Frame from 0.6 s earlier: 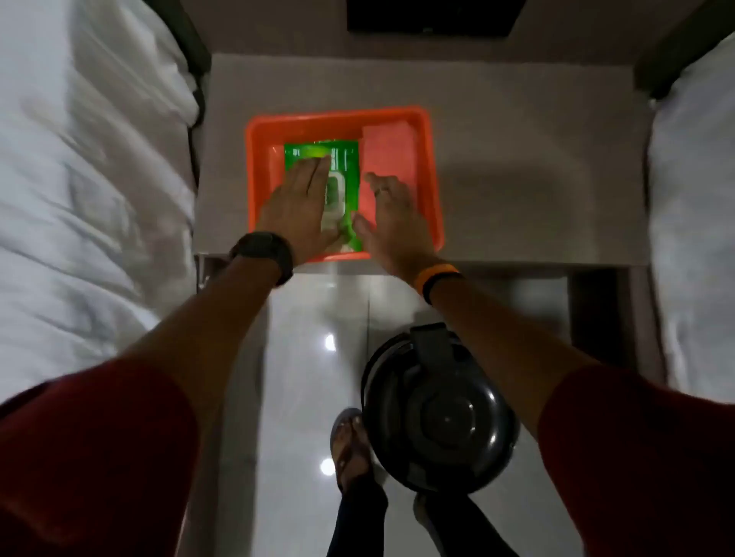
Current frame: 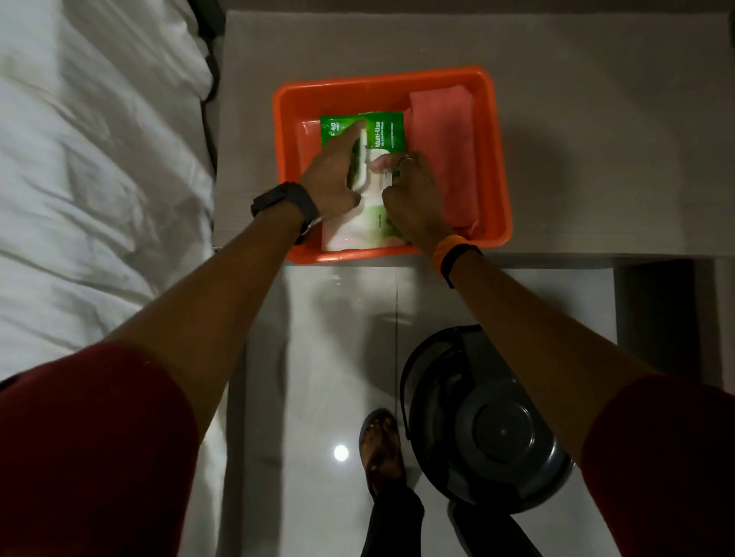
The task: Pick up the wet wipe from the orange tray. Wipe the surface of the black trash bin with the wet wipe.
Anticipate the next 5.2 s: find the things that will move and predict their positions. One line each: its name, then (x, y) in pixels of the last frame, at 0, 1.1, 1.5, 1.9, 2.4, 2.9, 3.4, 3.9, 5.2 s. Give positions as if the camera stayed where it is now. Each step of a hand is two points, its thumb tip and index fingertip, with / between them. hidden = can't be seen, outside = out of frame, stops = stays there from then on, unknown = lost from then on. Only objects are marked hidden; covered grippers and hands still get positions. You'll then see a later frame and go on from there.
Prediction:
white wet wipe: hidden (450, 198) (533, 310) (598, 363) (622, 397) (641, 392) (601, 390) (514, 373) (519, 381)
black pedal trash bin: (488, 419) (488, 419) (488, 419) (488, 419) (488, 419) (488, 419) (457, 424) (429, 421) (442, 410)
left hand: (357, 198)/(357, 124) (377, 224)/(378, 175) (528, 294)/(531, 290) (575, 359)/(581, 358) (615, 395)/(603, 389) (588, 410)/(590, 376) (547, 473)/(548, 438) (468, 482)/(463, 448) (497, 394)/(487, 373)
right hand: (395, 204)/(380, 172) (468, 207)/(463, 197) (560, 310)/(534, 300) (616, 384)/(629, 370) (631, 396)/(624, 384) (658, 408)/(653, 398) (611, 425)/(597, 415) (512, 384)/(513, 371) (524, 407)/(519, 383)

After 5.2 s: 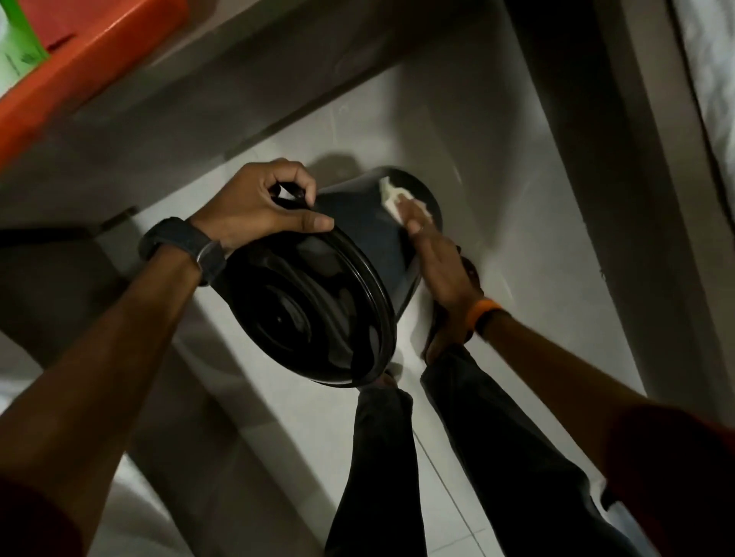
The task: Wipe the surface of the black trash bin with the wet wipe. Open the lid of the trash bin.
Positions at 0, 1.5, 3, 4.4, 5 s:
white wet wipe: (399, 200) (483, 190) (422, 220) (507, 238) (386, 268)
black pedal trash bin: (327, 279) (385, 240) (357, 258) (375, 230) (375, 230)
left hand: (333, 227)/(315, 207) (363, 170)/(356, 197) (353, 156)/(323, 183) (360, 342)/(413, 298) outside
right hand: (412, 225)/(404, 202) (469, 211)/(471, 186) (447, 238)/(426, 219) (511, 256)/(500, 253) (408, 273)/(392, 247)

